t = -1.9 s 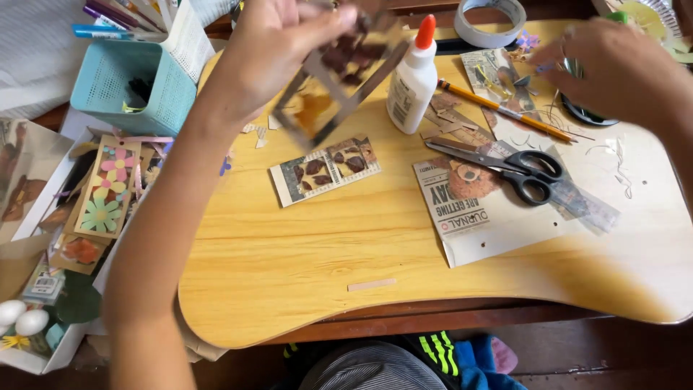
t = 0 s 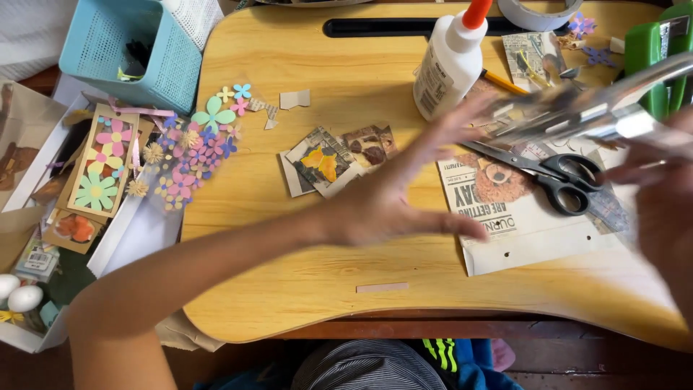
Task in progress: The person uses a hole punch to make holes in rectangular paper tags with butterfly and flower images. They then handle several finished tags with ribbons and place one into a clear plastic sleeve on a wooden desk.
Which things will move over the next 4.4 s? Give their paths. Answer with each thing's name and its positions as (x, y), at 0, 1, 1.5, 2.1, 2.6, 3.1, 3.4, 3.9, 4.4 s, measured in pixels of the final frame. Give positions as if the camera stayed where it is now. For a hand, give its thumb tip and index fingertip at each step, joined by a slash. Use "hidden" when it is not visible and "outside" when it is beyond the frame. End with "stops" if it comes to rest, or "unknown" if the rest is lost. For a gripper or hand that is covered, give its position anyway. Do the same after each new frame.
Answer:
paper tag with orange butterfly and dried petals: (338, 173) (352, 192) (396, 164) (424, 163) (453, 218) (402, 178) (410, 152) (422, 154) (422, 175)
silver metal hole punch: (601, 110) (534, 165) (584, 157) (548, 210) (533, 241) (489, 202) (511, 179) (500, 206) (508, 202)
left hand: (476, 234)/(480, 106) (345, 231)/(393, 175) (368, 151)/(432, 132) (392, 175)/(466, 136) (414, 227)/(464, 193) (379, 206)/(412, 152) (390, 178)/(419, 130) (400, 174)/(431, 138) (400, 198)/(440, 158)
right hand: (665, 130)/(642, 131) (519, 197)/(496, 173) (609, 174)/(532, 181) (582, 246)/(517, 247) (536, 275)/(501, 260) (490, 223)/(500, 242) (500, 196)/(468, 214) (509, 255)/(466, 243) (508, 237)/(484, 236)

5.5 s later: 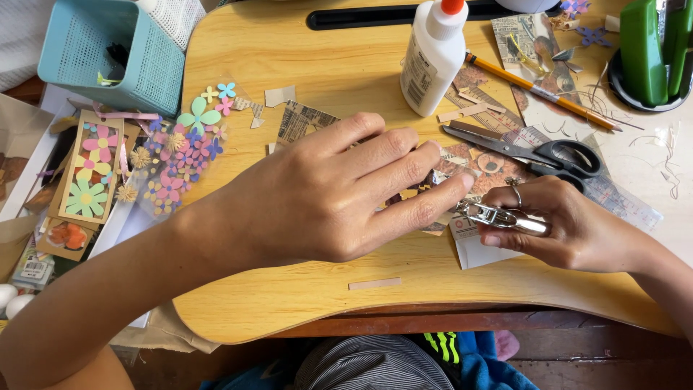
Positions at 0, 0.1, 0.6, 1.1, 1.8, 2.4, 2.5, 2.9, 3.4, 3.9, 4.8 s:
paper tag with orange butterfly and dried petals: (390, 186) (391, 186) (396, 189) (396, 191) (376, 220) (398, 209) (398, 212) (414, 256) (447, 202) (442, 202) (433, 202)
silver metal hole punch: (500, 218) (501, 218) (501, 217) (499, 219) (531, 168) (474, 181) (476, 179) (459, 161) (482, 90) (512, 34) (506, 81)
left hand: (419, 179)/(459, 176) (426, 179)/(462, 177) (428, 187)/(459, 181) (436, 205)/(464, 183) (400, 210)/(408, 185) (391, 175)/(403, 152) (390, 173)/(407, 154) (422, 223)/(439, 223) (473, 174)/(480, 156) (497, 158)/(508, 130) (428, 172)/(402, 201)
right hand: (480, 241)/(493, 237) (482, 241)/(490, 238) (479, 240)/(494, 232) (482, 243)/(491, 233) (560, 176)/(499, 167) (520, 149)/(507, 137) (518, 148)/(502, 140) (516, 171)/(532, 152) (470, 116)/outside (443, 76)/outside (523, 7)/(494, 32)

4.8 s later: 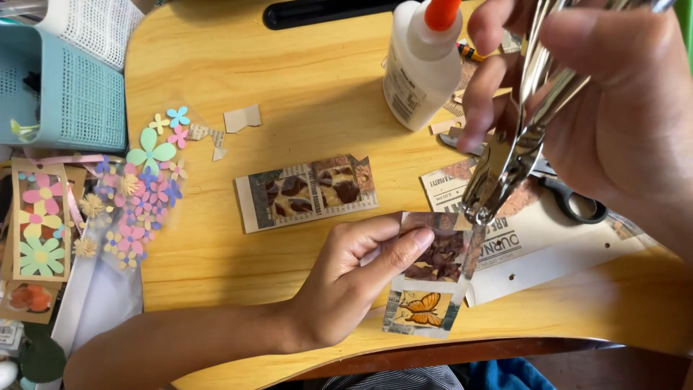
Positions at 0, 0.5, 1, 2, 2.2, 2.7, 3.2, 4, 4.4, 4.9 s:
paper tag with orange butterfly and dried petals: (430, 276) (423, 285) (450, 287) (450, 282) (442, 273) (447, 293) (438, 299) (429, 301) (433, 302) (432, 306)
silver metal hole punch: (522, 125) (560, 137) (522, 131) (517, 136) (523, 147) (523, 148) (513, 154) (486, 165) (485, 165) (484, 170)
left hand: (422, 235)/(392, 274) (427, 250)/(436, 273) (433, 260)/(464, 257) (437, 275)/(470, 257) (430, 269)/(461, 253) (425, 281)/(460, 265) (427, 287)/(460, 269) (424, 275)/(456, 258) (426, 275)/(457, 274) (427, 276)/(454, 283)
right hand: (549, 28)/(504, 49) outside/(548, 37) (561, 67)/(477, 46) (566, 20)/(529, 85) (565, 27)/(473, 47) (548, 26)/(468, 39) (547, 50)/(474, 45) (504, 95)/(457, 63) (489, 101)/(459, 73) (499, 99)/(460, 74)

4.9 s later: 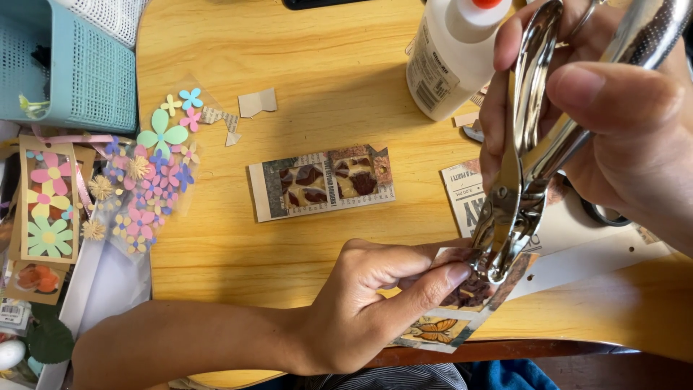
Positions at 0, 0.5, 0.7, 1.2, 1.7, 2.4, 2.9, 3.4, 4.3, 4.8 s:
paper tag with orange butterfly and dried petals: (457, 304) (455, 306) (457, 307) (456, 308) (453, 312) (432, 310) (439, 366) (349, 311) (324, 239) (308, 221)
silver metal hole punch: (526, 163) (527, 164) (529, 164) (530, 162) (528, 161) (507, 168) (538, 198) (505, 275) (515, 215) (522, 194)
left hand: (455, 273)/(479, 281) (458, 276)/(478, 283) (456, 276)/(464, 294) (457, 273)/(477, 296) (472, 284)/(484, 276) (474, 275)/(466, 280) (489, 310)/(491, 307) (467, 304)/(402, 273) (329, 261)/(339, 204) (272, 249)/(237, 155)
right hand: (558, 83)/(503, 57) (557, 80)/(505, 57) (558, 80)/(508, 56) (540, 83)/(515, 54) (515, 115)/(514, 61) (471, 165)/(489, 115) (620, 133)/(541, 41) (500, 309)/(454, 231) (528, 240)/(475, 212) (522, 227)/(520, 210)

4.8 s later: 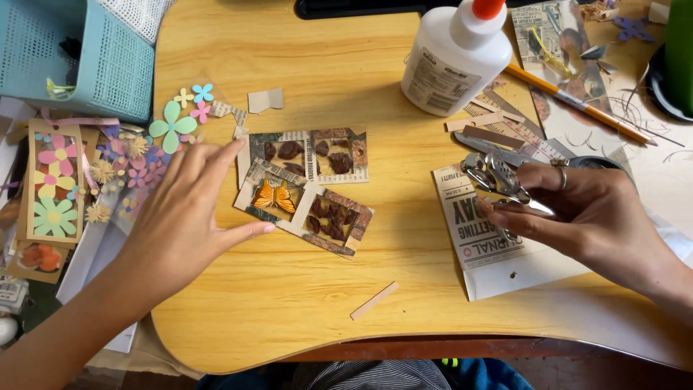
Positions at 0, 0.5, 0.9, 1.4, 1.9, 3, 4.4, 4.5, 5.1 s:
paper tag with orange butterfly and dried petals: (304, 209) (311, 204) (318, 200) (444, 213) (495, 171) (512, 84) (543, 118) (545, 124) (540, 119)
silver metal hole punch: (504, 190) (473, 210) (462, 210) (572, 146) (583, 163) (510, 236) (513, 250) (513, 250) (514, 236)
left hand: (268, 233)/(242, 142) (287, 219)/(249, 131) (273, 201)/(268, 187) (412, 175)/(420, 148) (457, 173)/(464, 126) (461, 159)/(434, 178) (481, 209)/(460, 215) (483, 213)/(463, 214) (513, 280)/(496, 211)
right hand: (503, 220)/(501, 205) (484, 229)/(471, 194) (471, 264)/(460, 181) (534, 218)/(526, 183) (512, 224)/(529, 185) (481, 247)/(475, 240) (473, 251)/(487, 257) (473, 251)/(487, 260) (504, 273)/(480, 253)

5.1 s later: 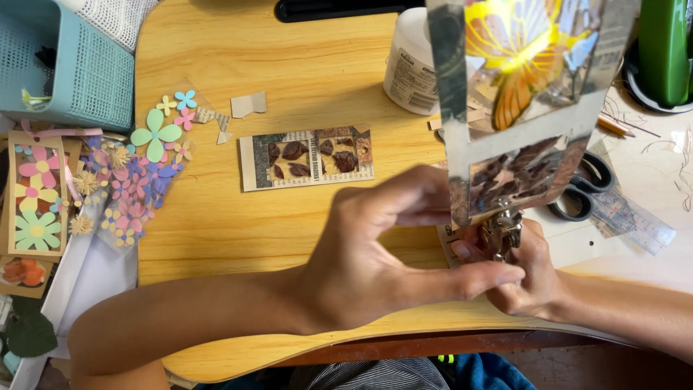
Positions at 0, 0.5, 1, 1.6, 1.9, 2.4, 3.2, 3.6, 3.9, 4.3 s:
paper tag with orange butterfly and dried petals: (518, 119) (481, 129) (483, 134) (491, 94) (441, 119) (488, 92) (492, 117) (498, 122) (489, 122) (494, 127)
silver metal hole punch: (502, 233) (491, 236) (490, 240) (533, 198) (536, 200) (529, 215) (521, 221) (522, 221) (525, 223) (527, 228)
left hand: (494, 280)/(477, 212) (501, 258)/(497, 243) (507, 254)/(496, 250) (550, 233)/(537, 219) (518, 206)/(461, 255) (506, 205)/(503, 212) (507, 213)/(485, 226) (507, 215)/(486, 226) (510, 218)/(492, 228) (510, 222)/(501, 224)
right hand: (494, 270)/(470, 252) (489, 259)/(498, 269) (485, 257)/(471, 265) (513, 220)/(527, 231) (509, 212)/(535, 234) (491, 213)/(512, 235) (491, 222)/(523, 248) (492, 222)/(522, 243) stops

